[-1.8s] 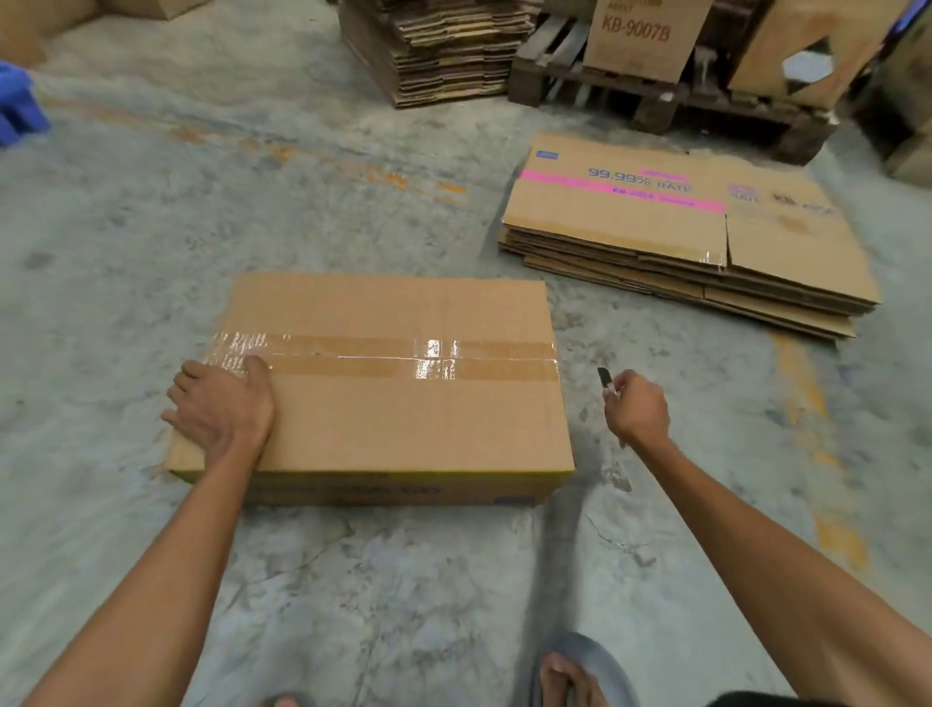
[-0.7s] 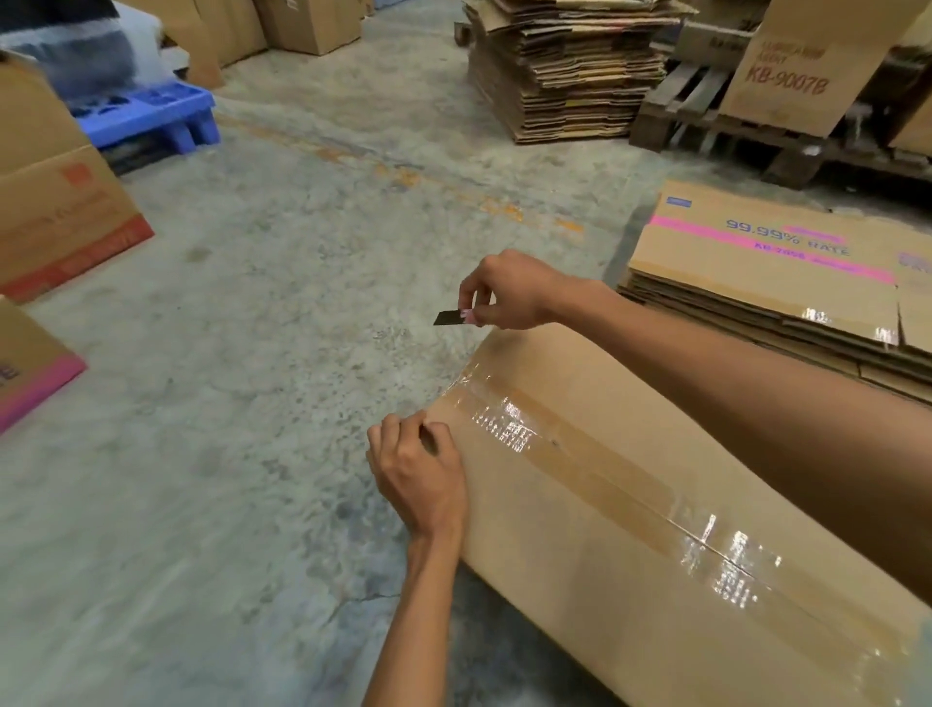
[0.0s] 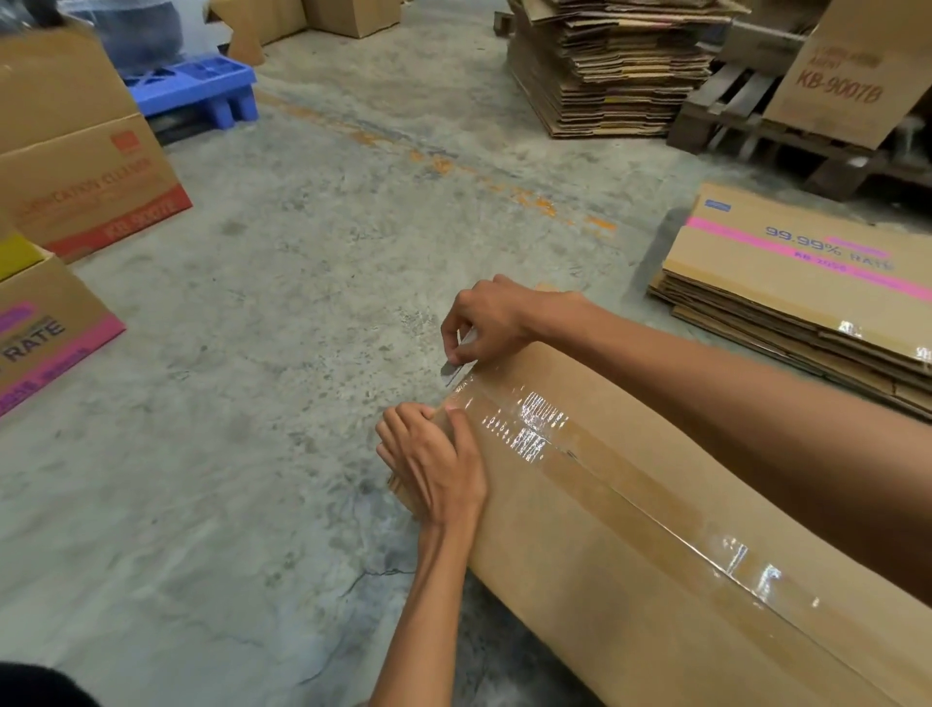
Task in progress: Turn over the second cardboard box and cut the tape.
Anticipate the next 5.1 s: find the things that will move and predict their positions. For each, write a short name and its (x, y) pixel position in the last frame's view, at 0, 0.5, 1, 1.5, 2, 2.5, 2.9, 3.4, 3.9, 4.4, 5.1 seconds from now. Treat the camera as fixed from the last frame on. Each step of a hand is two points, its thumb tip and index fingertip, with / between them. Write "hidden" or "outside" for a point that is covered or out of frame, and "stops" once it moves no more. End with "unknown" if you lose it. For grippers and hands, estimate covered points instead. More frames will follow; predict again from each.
taped brown cardboard box: (655, 518) (651, 514) (666, 516) (654, 510) (654, 515) (690, 506) (711, 517) (717, 521) (708, 523) (626, 497) (625, 510)
small utility knife: (460, 359) (452, 373) (481, 332) (444, 378) (470, 355) (486, 319) (505, 366) (510, 370) (517, 382) (572, 391) (485, 348)
left hand: (447, 404)/(440, 418) (430, 414)/(441, 417) (425, 404)/(439, 415) (419, 409)/(434, 417) (429, 402)/(443, 416) (472, 392)/(473, 409) (484, 387)/(489, 406) (483, 385)/(491, 402) (477, 392)/(487, 408) (454, 392)/(405, 410) (481, 414)/(435, 422)
right hand: (447, 351)/(452, 350) (441, 364)/(446, 371) (474, 319)/(475, 326) (432, 373)/(439, 380) (461, 353)/(466, 359) (488, 304)/(479, 308) (505, 350)/(497, 346) (509, 353)/(515, 348) (527, 370)/(530, 371) (575, 391)/(572, 384) (492, 341)/(488, 338)

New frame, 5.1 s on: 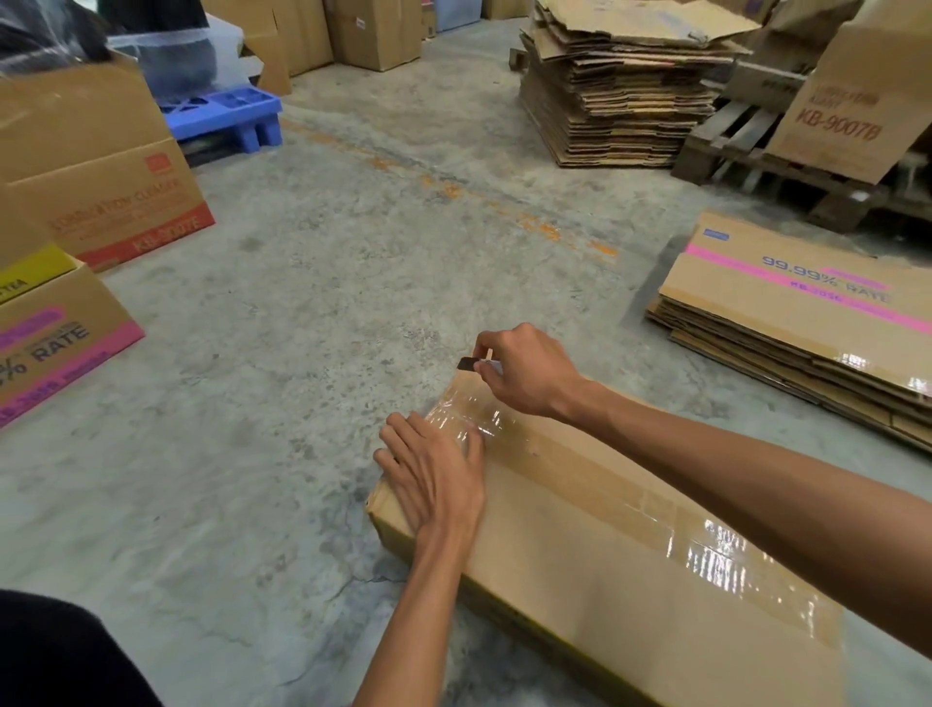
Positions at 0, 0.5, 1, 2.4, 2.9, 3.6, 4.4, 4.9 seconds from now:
taped brown cardboard box: (604, 525) (612, 524) (612, 511) (602, 515) (590, 511) (600, 515) stops
small utility knife: (475, 363) (457, 373) (450, 394) (470, 397) (450, 403) (468, 414) (501, 429) (530, 442)
left hand: (469, 426)/(425, 432) (438, 414)/(430, 422) (427, 404)/(433, 414) (430, 406)/(436, 413) (426, 405)/(433, 418) (434, 409)/(437, 417) (442, 406)/(443, 414) (443, 405)/(445, 414)
right hand: (481, 357)/(479, 354) (469, 365)/(460, 362) (460, 383)/(452, 384) (483, 394)/(470, 385) (458, 391)/(456, 393) (482, 406)/(475, 405) (521, 419)/(507, 420) (558, 437)/(532, 432)

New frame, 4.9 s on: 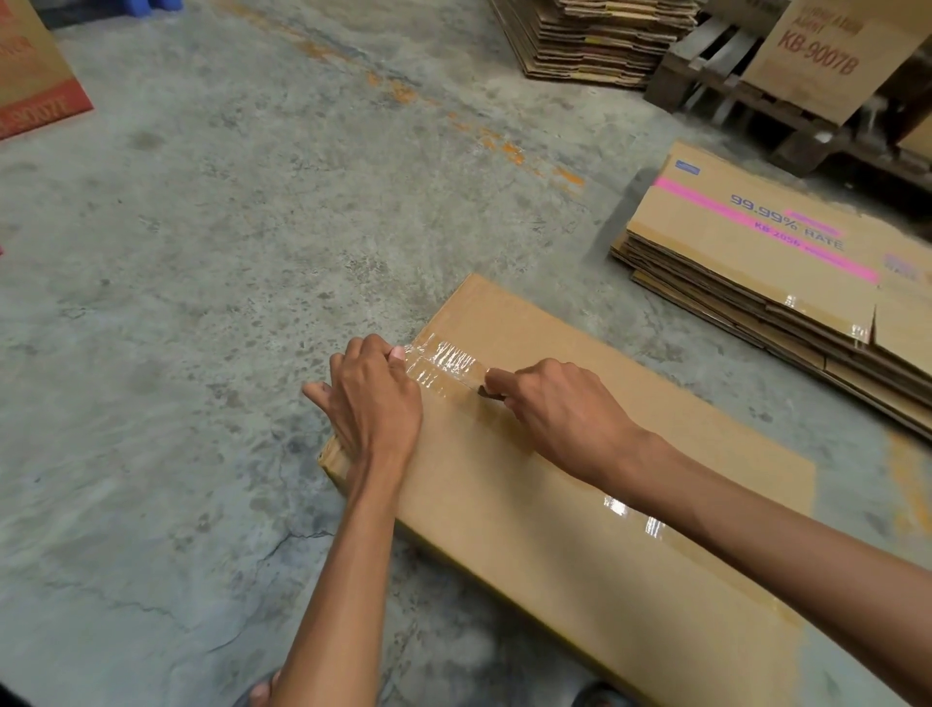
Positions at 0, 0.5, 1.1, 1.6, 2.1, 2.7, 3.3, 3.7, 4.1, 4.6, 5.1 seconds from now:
small utility knife: (489, 392) (548, 417) (478, 387) (457, 383) (498, 409) (598, 451) (461, 380) (457, 379) (455, 351) (425, 365) (498, 415)
left hand: (390, 349)/(392, 359) (435, 339)/(400, 364) (434, 343)/(383, 367) (432, 345)/(378, 372) (430, 341)/(383, 377) (434, 339)/(407, 371) (432, 342)/(387, 374) (425, 336)/(387, 376) (397, 358)/(385, 383) stops
right hand: (521, 387)/(492, 381) (554, 431)/(548, 418) (495, 389)/(478, 377) (478, 381)/(455, 371) (522, 395)/(502, 398) (593, 455)/(584, 439) (478, 386)/(457, 371) (475, 382)/(456, 372) (468, 359)/(457, 342) (437, 356)/(427, 351) (524, 397)/(506, 399)

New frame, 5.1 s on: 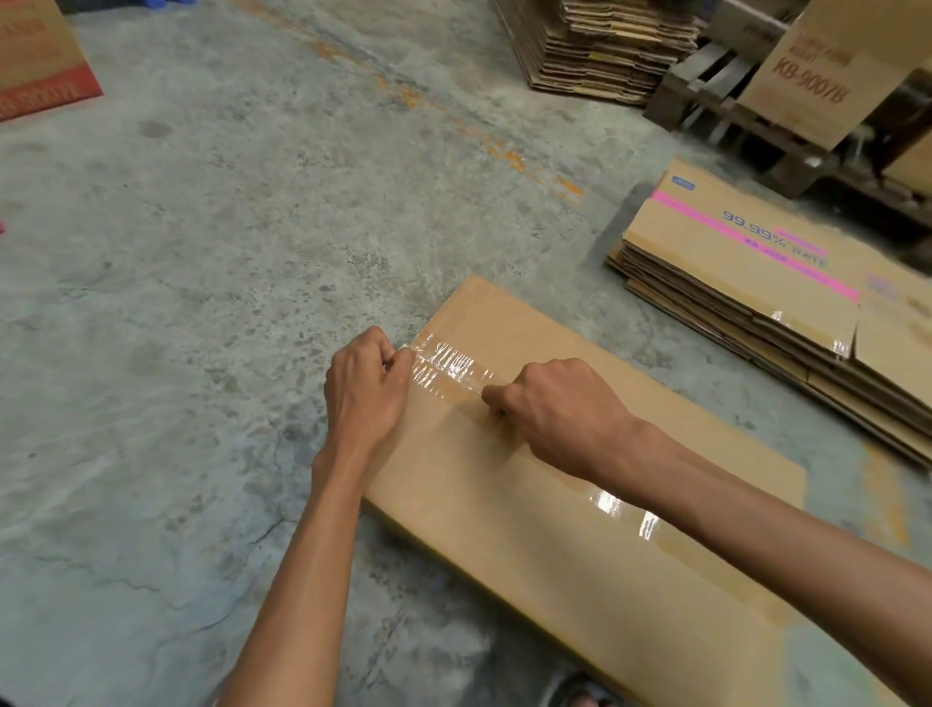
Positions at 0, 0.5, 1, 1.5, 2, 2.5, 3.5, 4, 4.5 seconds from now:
taped brown cardboard box: (561, 474) (562, 474) (560, 470) (552, 464) (476, 384) (493, 389) (477, 385) (497, 386) (500, 379)
small utility knife: (494, 405) (531, 422) (545, 432) (584, 460) (491, 350) (564, 411) (611, 454) (630, 468) (658, 499)
left hand: (398, 348)/(387, 370) (411, 341)/(393, 369) (426, 333)/(399, 363) (427, 333)/(397, 364) (451, 280)/(408, 240) (458, 295)/(437, 258) (455, 295)/(436, 261) (591, 399)/(586, 351) (589, 395)/(582, 350)
right hand: (520, 388)/(502, 391) (560, 413)/(523, 405) (576, 429)/(544, 424) (609, 457)/(583, 453) (517, 338)/(495, 333) (590, 409)/(563, 400) (654, 477)/(617, 451) (690, 496)/(638, 469) (708, 540)/(667, 493)

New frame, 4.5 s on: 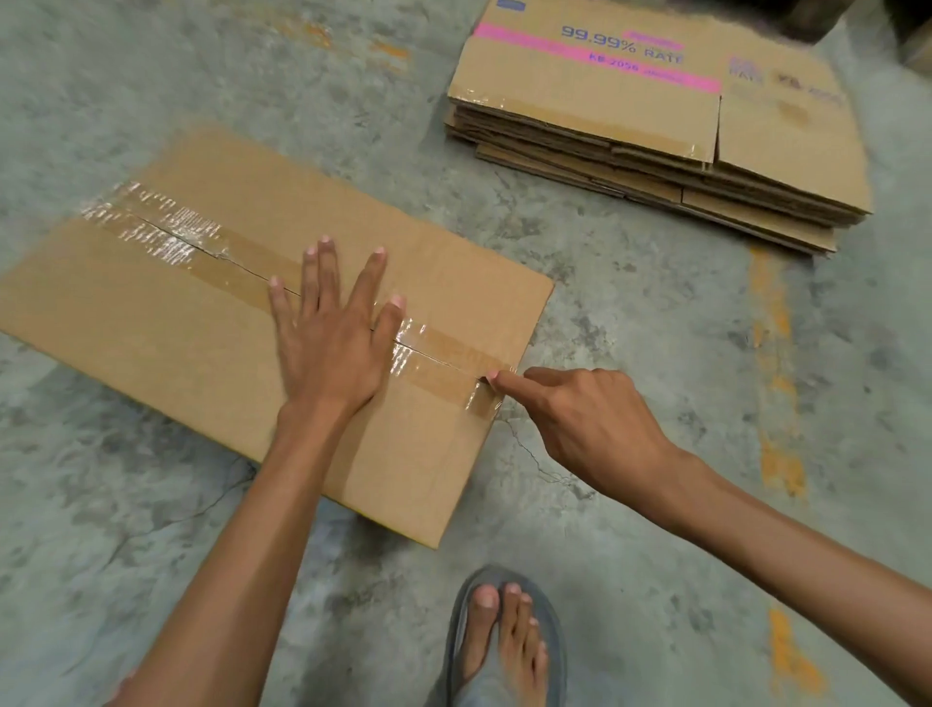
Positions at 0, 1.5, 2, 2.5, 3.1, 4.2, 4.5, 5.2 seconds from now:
taped brown cardboard box: (277, 313) (284, 285) (285, 289) (291, 288) (296, 284) (307, 284) (302, 287) (295, 286)
small utility knife: (491, 385) (554, 412) (536, 427) (522, 429) (506, 438) (532, 424) (531, 433) (527, 415)
left hand: (392, 297)/(375, 247) (479, 421)/(440, 397) (471, 420)/(460, 426) (478, 417)/(472, 430) (436, 365)/(426, 342) (479, 401)/(484, 416) (478, 402)/(484, 418) (427, 331)/(430, 284)
right hand: (550, 408)/(496, 376) (549, 416)/(529, 381) (539, 437)/(519, 404) (531, 439)/(509, 410) (516, 466)/(494, 438) (533, 439)/(514, 415) (530, 445)/(511, 420) (521, 418)/(516, 399)

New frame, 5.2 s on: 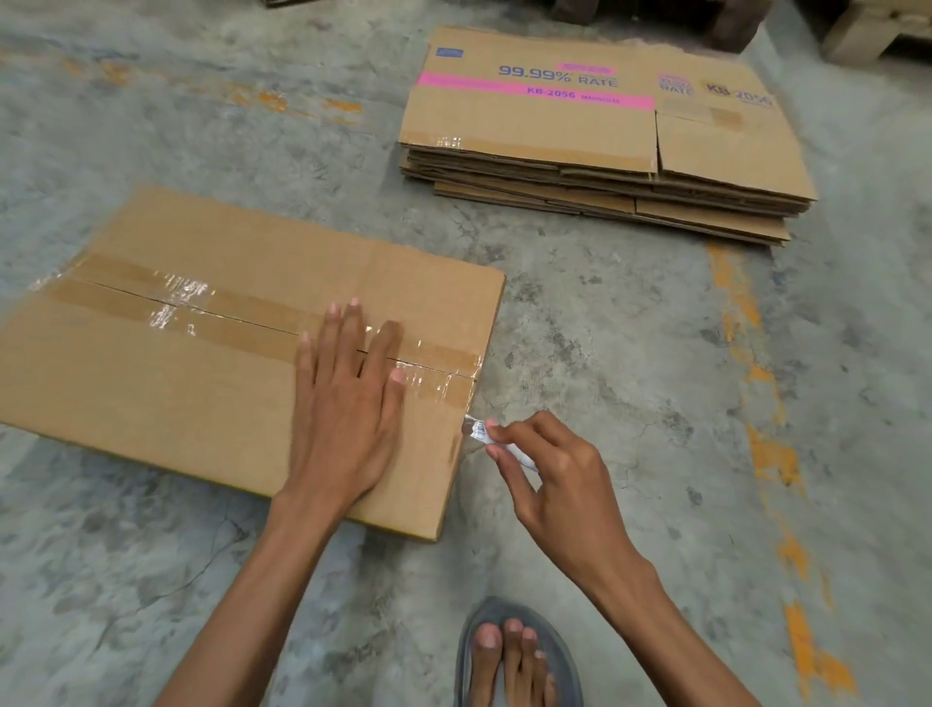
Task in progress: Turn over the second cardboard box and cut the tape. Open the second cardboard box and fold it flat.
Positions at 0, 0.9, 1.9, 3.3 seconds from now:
taped brown cardboard box: (255, 343) (277, 329) (307, 293) (316, 314)
small utility knife: (495, 440) (549, 406) (529, 403) hidden
left hand: (392, 369)/(391, 323) (417, 344)/(398, 294) (150, 331)/(79, 347) (243, 309)/(123, 282)
right hand: (495, 443)/(489, 425) (538, 420)/(548, 419) (495, 260)/(507, 269) (403, 256)/(418, 254)

